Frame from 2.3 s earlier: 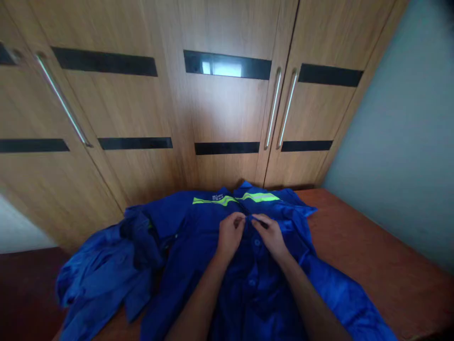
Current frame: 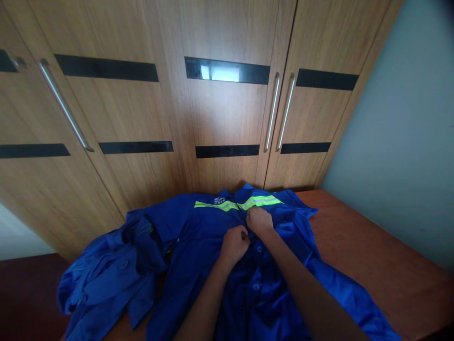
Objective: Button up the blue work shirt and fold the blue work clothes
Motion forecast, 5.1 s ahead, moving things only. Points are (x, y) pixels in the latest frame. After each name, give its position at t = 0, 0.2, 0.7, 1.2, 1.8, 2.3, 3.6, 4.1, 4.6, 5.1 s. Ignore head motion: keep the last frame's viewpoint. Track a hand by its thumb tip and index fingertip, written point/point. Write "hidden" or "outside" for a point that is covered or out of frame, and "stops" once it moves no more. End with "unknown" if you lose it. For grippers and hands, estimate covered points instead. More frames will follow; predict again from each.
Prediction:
left hand: (244, 239)/(250, 237) (245, 238)/(249, 238) (244, 229)/(247, 226) (250, 212)/(247, 209) (246, 208)/(246, 209) (244, 216)/(244, 212) (244, 212)/(242, 213) (246, 216)/(244, 215) (246, 217)/(246, 217) (248, 228)/(255, 227)
right hand: (250, 216)/(248, 217) (262, 215)/(258, 213) (258, 221)/(249, 215) (254, 222)/(250, 215) (248, 218)/(247, 205) (250, 219)/(244, 210) (245, 224)/(241, 212) (251, 216)/(247, 215) (252, 213)/(248, 217) (250, 212)/(240, 205)

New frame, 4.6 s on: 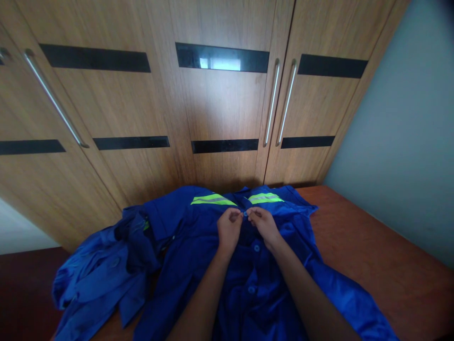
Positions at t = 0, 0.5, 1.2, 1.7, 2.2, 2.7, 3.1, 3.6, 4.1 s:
left hand: (243, 214)/(242, 214) (245, 226)/(252, 225) (242, 227)/(249, 221) (242, 210)/(244, 209) (248, 207)/(244, 204) (245, 190)/(243, 191) (242, 181)/(242, 179) (243, 200)/(246, 199) (242, 202)/(247, 201)
right hand: (248, 210)/(245, 214) (247, 209)/(237, 202) (262, 204)/(259, 205) (264, 207)/(260, 199) (266, 203)/(261, 197) (264, 199)/(263, 197) (264, 188)/(260, 184) (251, 205)/(247, 198) (251, 208)/(246, 200)

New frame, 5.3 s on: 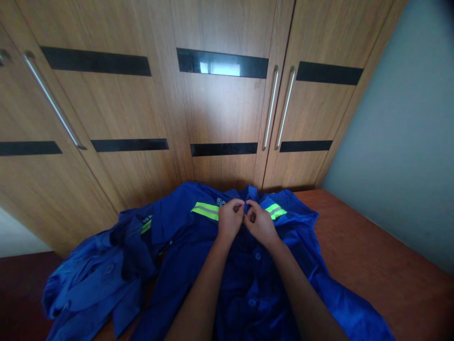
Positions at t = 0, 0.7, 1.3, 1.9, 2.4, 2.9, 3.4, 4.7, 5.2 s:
blue work shirt with reflective chest stripe: (251, 273) (251, 273) (251, 273) (252, 274) (252, 274) (251, 269) (251, 272) (253, 278) (258, 284)
left hand: (242, 207)/(247, 205) (244, 207)/(245, 206) (246, 208)/(250, 205) (249, 220)/(250, 220) (235, 211)/(236, 212) (238, 201)/(230, 197) (225, 190)/(227, 186) (214, 159)/(218, 166) (237, 169)/(230, 168)
right hand: (246, 217)/(244, 204) (251, 207)/(248, 206) (253, 203)/(251, 209) (255, 199)/(256, 203) (252, 202)/(249, 196) (241, 202)/(243, 199) (247, 202)/(243, 195) (288, 174)/(291, 171) (280, 180)/(281, 190)

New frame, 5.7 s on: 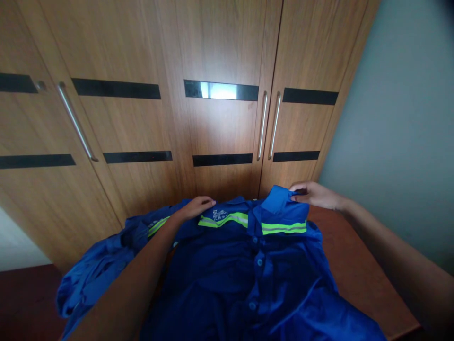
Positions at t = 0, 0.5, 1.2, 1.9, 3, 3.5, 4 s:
blue work shirt with reflective chest stripe: (253, 276) (254, 283) (255, 291) (258, 263) (264, 260) (256, 246) (252, 254)
left hand: (217, 202)/(217, 206) (217, 237)/(221, 241) (219, 245)/(224, 240) (206, 177)/(207, 173) (190, 186)/(189, 190) (199, 176)/(190, 179) (192, 193)/(190, 193)
right hand: (290, 200)/(288, 200) (296, 237)/(292, 238) (309, 244)/(308, 249) (310, 169)/(307, 164) (314, 166)/(315, 164) (286, 165)/(285, 164) (258, 213)/(253, 209)

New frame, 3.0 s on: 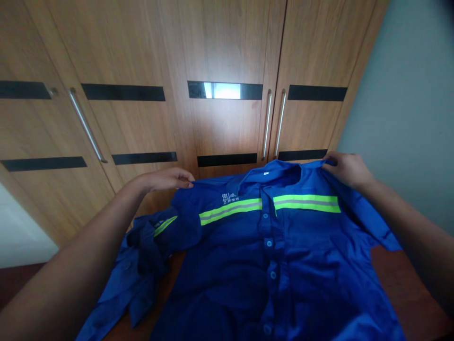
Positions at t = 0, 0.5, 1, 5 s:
blue work shirt with reflective chest stripe: (270, 262) (261, 245) (257, 254) hidden
left hand: (195, 187)/(193, 191) (204, 176)/(195, 179) (197, 193)/(195, 193) unknown
right hand: (321, 165)/(323, 163) (292, 165)/(291, 164) (263, 213)/(258, 210) unknown

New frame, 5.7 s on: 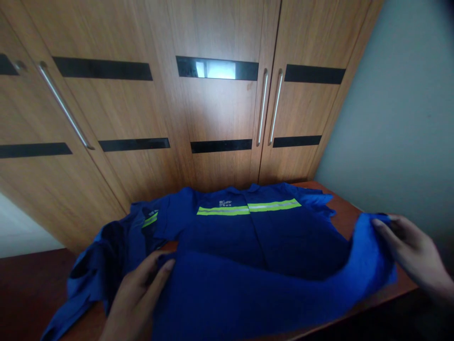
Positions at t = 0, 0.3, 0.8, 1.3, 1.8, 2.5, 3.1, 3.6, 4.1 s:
blue work shirt with reflective chest stripe: (261, 260) (254, 250) (254, 250) (258, 258) (261, 257) (259, 256) stops
left hand: (173, 265)/(173, 259) (187, 235)/(184, 232) (184, 247)/(180, 242) (186, 270)/(187, 266) (186, 262)/(189, 265) (188, 262)/(184, 264) (195, 257)/(193, 247) (168, 222)/(158, 215) (170, 206)/(168, 202)
right hand: (377, 223)/(374, 221) (310, 217)/(314, 211) (327, 228)/(327, 227) (340, 241)/(340, 241) (343, 239)/(344, 240) (333, 231)/(338, 237) (308, 231)/(306, 221) (300, 235)/(299, 225) (300, 235)/(299, 225)

